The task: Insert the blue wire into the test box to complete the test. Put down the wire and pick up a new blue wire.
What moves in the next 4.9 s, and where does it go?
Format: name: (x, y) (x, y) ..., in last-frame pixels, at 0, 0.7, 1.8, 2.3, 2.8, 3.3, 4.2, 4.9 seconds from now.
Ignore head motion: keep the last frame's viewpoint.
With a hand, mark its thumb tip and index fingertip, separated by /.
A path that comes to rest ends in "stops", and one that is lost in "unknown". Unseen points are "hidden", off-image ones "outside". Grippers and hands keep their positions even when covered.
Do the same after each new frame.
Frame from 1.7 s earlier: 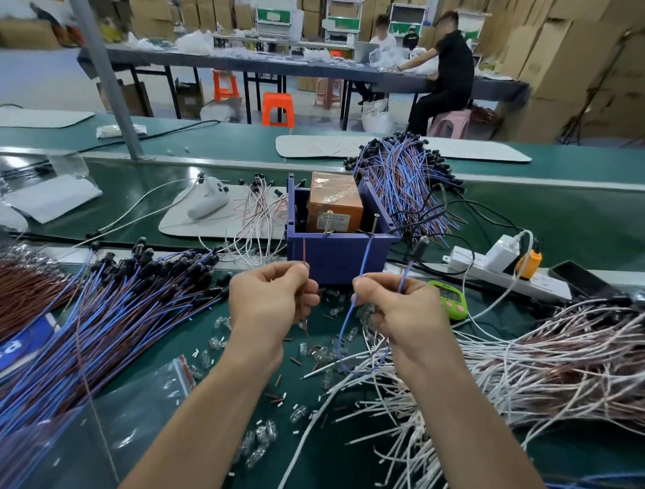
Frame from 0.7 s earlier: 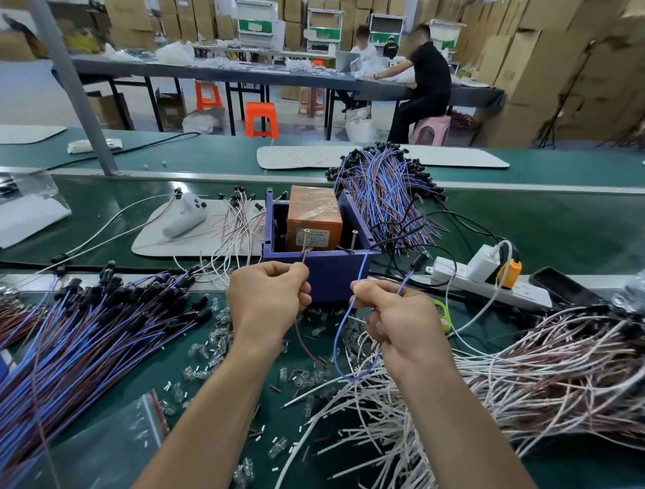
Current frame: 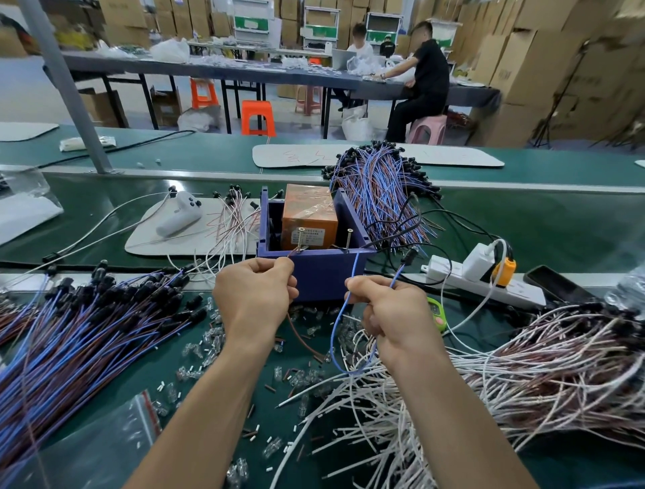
blue and brown wire with black connector: (339, 367) (337, 368) (498, 430) outside outside hidden hidden hidden
left hand: (284, 263)/(289, 271) (287, 260)/(293, 261) (444, 351)/(454, 339) (441, 455)/(454, 450) (536, 480)/(538, 484) (502, 372)/(528, 385) (83, 358)/(88, 309) (112, 347)/(84, 309)
right hand: (348, 287)/(349, 288) (345, 288)/(348, 292) (616, 383)/(588, 387) outside outside (511, 368)/(507, 389) (145, 343)/(114, 325) (165, 340)/(162, 342)

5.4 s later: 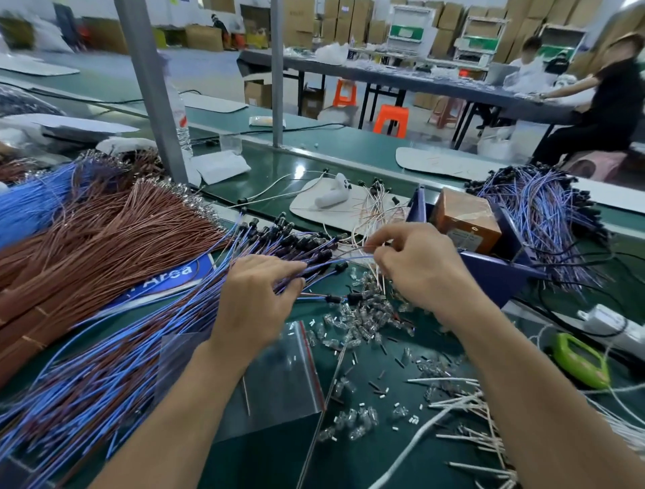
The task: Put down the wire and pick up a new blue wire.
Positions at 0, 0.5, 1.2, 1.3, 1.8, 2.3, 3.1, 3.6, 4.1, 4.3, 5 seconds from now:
blue and brown wire with black connector: (314, 267) (380, 283) (442, 332) (454, 356) (440, 409) (451, 435) (441, 425) (451, 366) (470, 344) (472, 352) (467, 370)
left hand: (300, 284)/(300, 262) (313, 275)/(313, 264) (327, 247)/(329, 248) (363, 261)/(363, 256) (452, 306)/(455, 305) (438, 294)/(437, 295) (449, 312)/(455, 310) (430, 278)/(460, 272) (432, 255)/(438, 268) (432, 260)/(438, 271) (442, 267)/(450, 276)
right hand: (377, 245)/(364, 250) (521, 305)/(509, 300) (598, 294)/(587, 315) (572, 295)/(571, 306) (446, 320)/(436, 314) (441, 326)/(445, 325) (448, 322)/(450, 320) (518, 293)/(522, 299) (532, 267)/(536, 268) (532, 276)/(536, 277) (518, 291)/(524, 293)

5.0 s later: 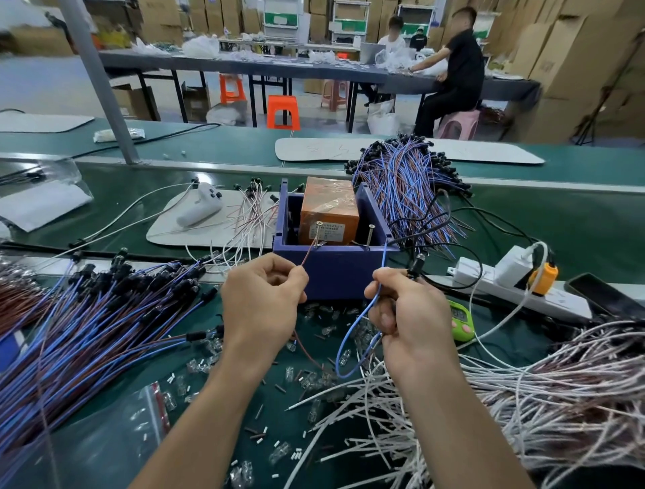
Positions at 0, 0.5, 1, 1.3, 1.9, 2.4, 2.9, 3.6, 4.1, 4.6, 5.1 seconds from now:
blue and brown wire with black connector: (341, 375) (341, 377) (345, 372) (343, 370) (346, 368) (409, 412) (474, 470) outside outside hidden hidden
left hand: (299, 271)/(306, 280) (299, 272)/(306, 281) (302, 274)/(309, 285) (305, 275)/(311, 286) (301, 274)/(308, 284) (362, 292)/(370, 303) (501, 358)/(513, 378) (471, 469)/(477, 465) (482, 474)/(491, 472) (483, 405)/(496, 414) (247, 324)/(256, 285)
right hand: (376, 274)/(380, 276) (376, 277)/(376, 277) (379, 269)/(384, 280) (380, 268)/(384, 280) (378, 268)/(383, 278) (433, 292)/(441, 303) (572, 351)/(544, 356) outside outside (618, 399)/outside (270, 338)/(252, 335)

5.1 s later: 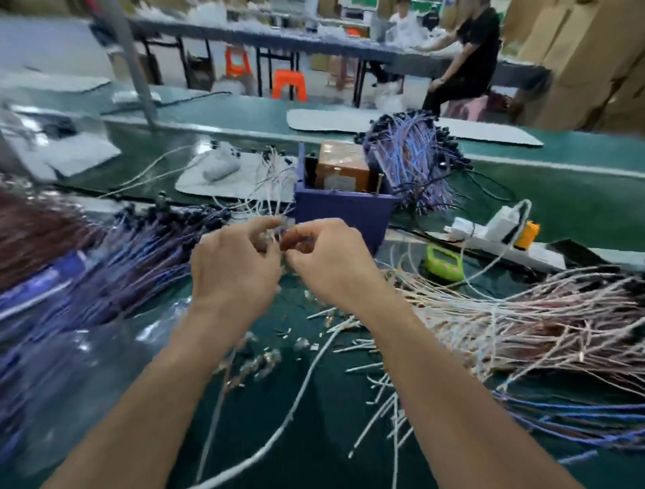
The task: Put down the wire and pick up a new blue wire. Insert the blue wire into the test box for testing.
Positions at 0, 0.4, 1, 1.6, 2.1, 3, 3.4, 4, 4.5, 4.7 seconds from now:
blue and brown wire with black connector: hidden hidden (188, 238) (206, 245) (307, 256) (306, 345) (307, 340) (318, 312) (320, 313) (323, 312)
left hand: (273, 243)/(281, 213) (178, 278)/(161, 235) (174, 253)/(174, 246) (202, 254)/(202, 240) (230, 272)/(224, 255) (317, 242)/(315, 247) (313, 243)/(315, 238) (304, 194)/(311, 200) (308, 201)/(316, 214) (312, 201)/(318, 214)
right hand: (293, 252)/(278, 250) (236, 260)/(207, 248) (250, 195)/(233, 212) (271, 187)/(262, 192) (433, 173)/(427, 183) (305, 258)/(305, 263) (317, 250)/(316, 257) (357, 234)/(355, 240) stops

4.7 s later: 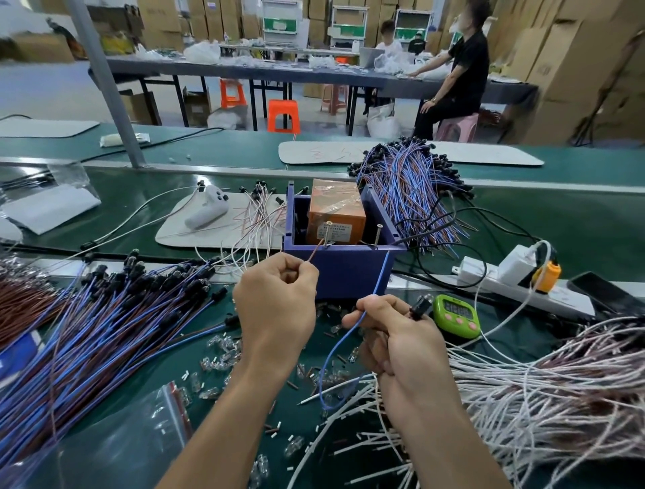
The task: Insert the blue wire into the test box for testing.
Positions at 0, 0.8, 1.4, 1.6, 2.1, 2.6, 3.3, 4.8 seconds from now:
blue and brown wire with black connector: (324, 405) (349, 366) (351, 374) (357, 376) (379, 381) (386, 387) stops
right hand: (365, 300)/(363, 309) (378, 272)/(369, 279) (368, 283)/(365, 285) (366, 282)/(366, 285) (381, 285)/(374, 288) stops

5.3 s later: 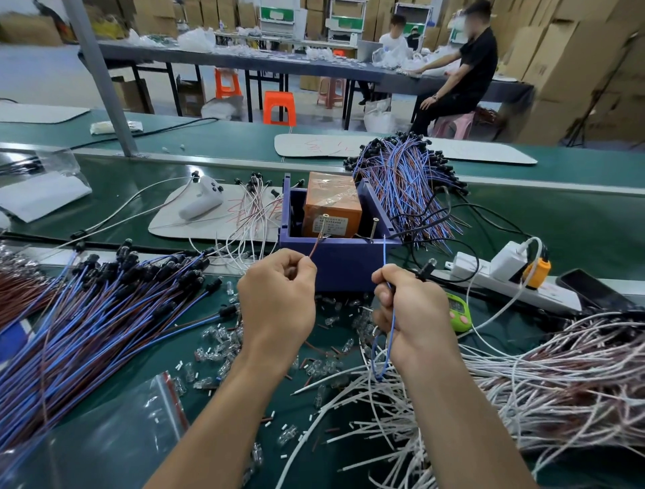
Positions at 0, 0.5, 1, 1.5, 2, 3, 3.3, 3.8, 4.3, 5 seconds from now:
blue and brown wire with black connector: (379, 378) (376, 375) (379, 369) (394, 404) (397, 412) (406, 408) (390, 403) (386, 397) (385, 400) (387, 379)
left hand: (305, 257)/(317, 276) (306, 257)/(316, 276) (304, 256)/(314, 276) (309, 258)/(319, 266) (335, 265)/(336, 271) (291, 252)/(291, 256) (273, 259)/(289, 267) (292, 261)/(305, 272) (297, 258)/(308, 268) (301, 258)/(312, 270)
right hand: (379, 277)/(373, 280) (373, 277)/(365, 282) (372, 274)/(367, 279) (367, 293)/(374, 301) (357, 304)/(360, 313) (367, 301)/(379, 309) (375, 289)/(387, 296) (378, 289)/(388, 293) (372, 292)/(383, 298) (384, 280)/(395, 284)

